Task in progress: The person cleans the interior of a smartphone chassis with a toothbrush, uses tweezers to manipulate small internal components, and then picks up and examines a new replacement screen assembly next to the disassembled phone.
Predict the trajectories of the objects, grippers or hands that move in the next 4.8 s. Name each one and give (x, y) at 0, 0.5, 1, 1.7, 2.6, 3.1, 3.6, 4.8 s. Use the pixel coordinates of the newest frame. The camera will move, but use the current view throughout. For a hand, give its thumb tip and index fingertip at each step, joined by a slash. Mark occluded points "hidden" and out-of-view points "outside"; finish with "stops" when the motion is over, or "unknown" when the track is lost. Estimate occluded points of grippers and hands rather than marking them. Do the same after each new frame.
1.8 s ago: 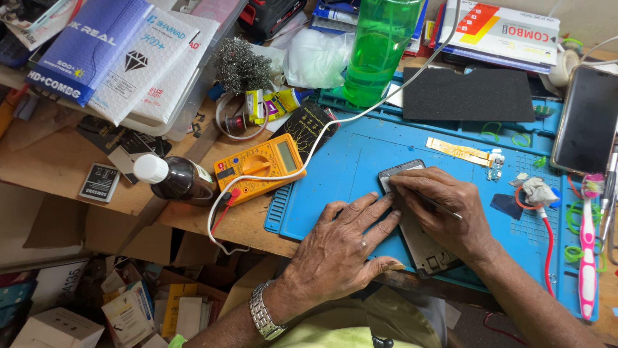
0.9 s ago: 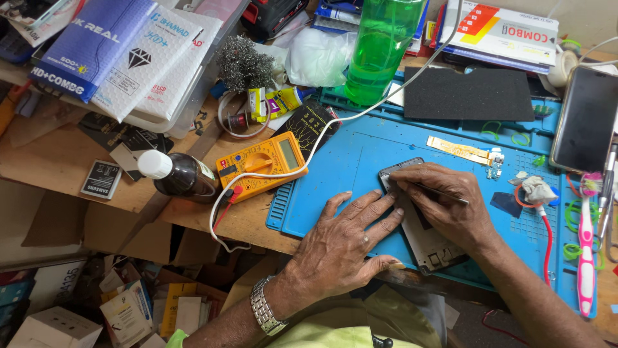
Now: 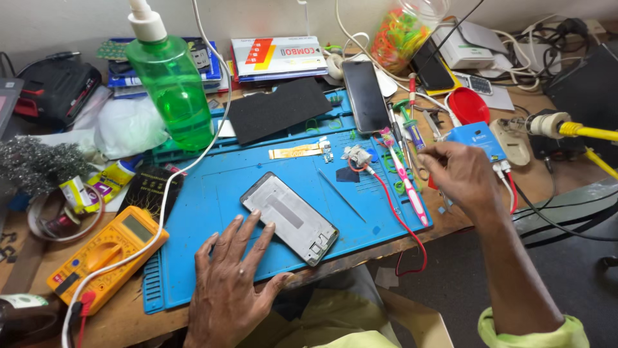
grey smartphone chassis: (290, 218) (281, 222) (275, 225) (278, 222) (279, 221) (278, 221) (291, 213) (232, 163)
pink and white toothbrush: (404, 176) (385, 139) (269, 188) (285, 192) (326, 210) (344, 225) (311, 223) (294, 219)
left hand: (286, 277)/(270, 222) (291, 287)/(273, 232) (286, 288)/(269, 234) (287, 287)/(270, 233) (288, 287)/(271, 231) (288, 289)/(270, 231) (197, 243)/(202, 201) (163, 123)/(220, 107)
right hand: (419, 159)/(420, 150) (395, 157)/(391, 138) (279, 190)/(255, 182) (296, 190)/(273, 179) (339, 219)/(324, 201) (359, 238)/(345, 217) (299, 249)/(315, 190) (312, 220)/(282, 200)

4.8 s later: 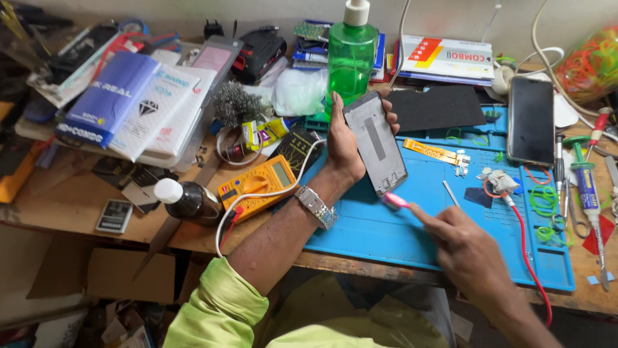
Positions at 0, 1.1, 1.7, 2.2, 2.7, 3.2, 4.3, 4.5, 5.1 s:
pink and white toothbrush: (425, 216) (438, 219) (493, 214) (498, 207) (500, 216) stops
thin metal tweezers: (454, 198) (454, 198) (454, 198) (454, 198) (454, 183) (425, 177) stops
left hand: (333, 92)/(385, 91) (316, 97)/(375, 90) (308, 103)/(375, 90) (322, 99)/(380, 95) (335, 92)/(386, 98) (328, 97)/(384, 102) stops
right hand: (433, 225)/(411, 194) (460, 227)/(446, 204) (470, 232)/(466, 208) (474, 233)/(471, 192) (442, 193)/(435, 190) (399, 191)/(398, 187) (402, 189)/(400, 186) stops

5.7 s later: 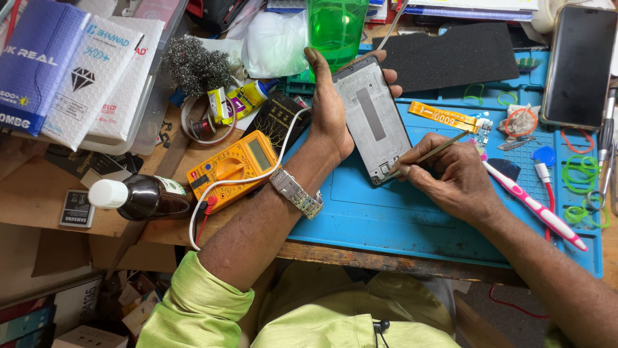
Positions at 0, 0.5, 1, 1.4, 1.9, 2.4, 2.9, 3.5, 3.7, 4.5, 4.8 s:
thin metal tweezers: (431, 154) (431, 171) (449, 188) (442, 187) (445, 186) (447, 182) (444, 176) (436, 169) (431, 154) (432, 149) (445, 137)
left hand: (306, 57)/(382, 57) (300, 57)/(379, 55) (294, 66)/(372, 52) stops
right hand: (407, 170)/(402, 164) (408, 183)/(404, 178) (415, 183)/(417, 177) (410, 183)/(415, 176) (413, 185)/(414, 175) (414, 182)/(415, 172) (412, 182)/(412, 176) (407, 175)/(411, 167) (402, 169)/(405, 158) (409, 160)/(415, 153) (423, 158)/(425, 145)

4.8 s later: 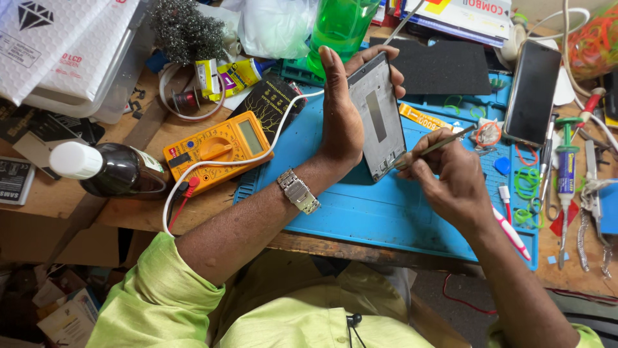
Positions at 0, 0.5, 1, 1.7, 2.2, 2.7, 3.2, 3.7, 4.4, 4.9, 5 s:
thin metal tweezers: (435, 148) (437, 155) (433, 191) (433, 204) (432, 196) (440, 189) (449, 174) (459, 168) (458, 170) (453, 170) (454, 166)
right hand: (413, 166)/(417, 154) (418, 166)/(423, 157) (403, 190)/(406, 186) (402, 197)/(406, 199) (404, 190)/(407, 192) (409, 185)/(411, 185) (418, 169)/(424, 172) (431, 164)/(436, 168) (429, 161)/(435, 168) (424, 163)/(428, 167) (428, 161)/(432, 164)

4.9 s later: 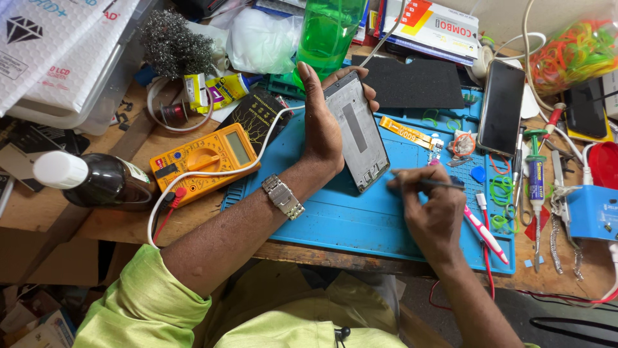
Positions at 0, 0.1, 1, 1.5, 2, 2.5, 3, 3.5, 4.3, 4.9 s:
grey smartphone chassis: (355, 131) (357, 131) (357, 133) (359, 136) (359, 147) stops
thin metal tweezers: (429, 183) (429, 179) (436, 177) (439, 176) (428, 194) (431, 192) (431, 190) (427, 191) (422, 186) (416, 171)
left hand: (297, 71)/(365, 76) (298, 70)/(366, 75) (296, 69)/(361, 76) (297, 69)/(358, 81) (321, 64)/(367, 98) (321, 65)/(366, 98) (321, 65)/(366, 98) (322, 65)/(367, 100) (323, 61)/(366, 102) (325, 60)/(367, 100)
right hand: (402, 177)/(406, 181) (406, 175)/(409, 177) (413, 173)/(416, 176) (418, 170)/(418, 171) (405, 192)/(405, 189) (405, 190)/(407, 188) (406, 188)/(407, 186) (402, 185)/(401, 182) (402, 180)/(394, 177) (395, 161)/(392, 158)

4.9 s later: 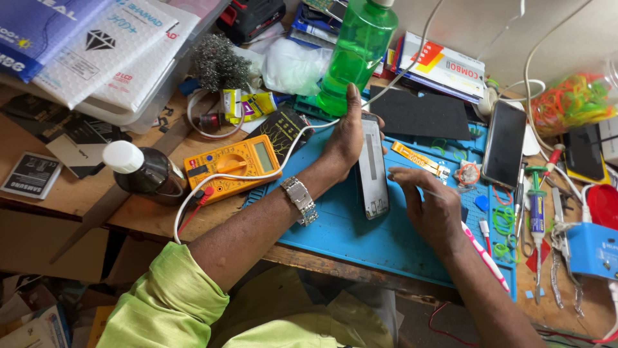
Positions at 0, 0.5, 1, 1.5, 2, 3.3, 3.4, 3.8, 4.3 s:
thin metal tweezers: (422, 189) (422, 174) (424, 170) (424, 172) (423, 172) (427, 145) (430, 137) (434, 130) (434, 144)
left hand: (346, 89)/(379, 126) (348, 88)/(382, 127) (346, 90)/(380, 126) (345, 90)/(379, 125) (346, 92)/(379, 127) (350, 90)/(384, 131) (352, 90)/(386, 133) stops
right hand: (403, 179)/(401, 176) (398, 164)/(400, 161) (403, 166)/(405, 162) (403, 165)/(406, 163) (401, 165)/(403, 162) (407, 145)/(415, 146) (408, 141)/(416, 141) (412, 135)/(418, 134) (410, 140)/(414, 139)

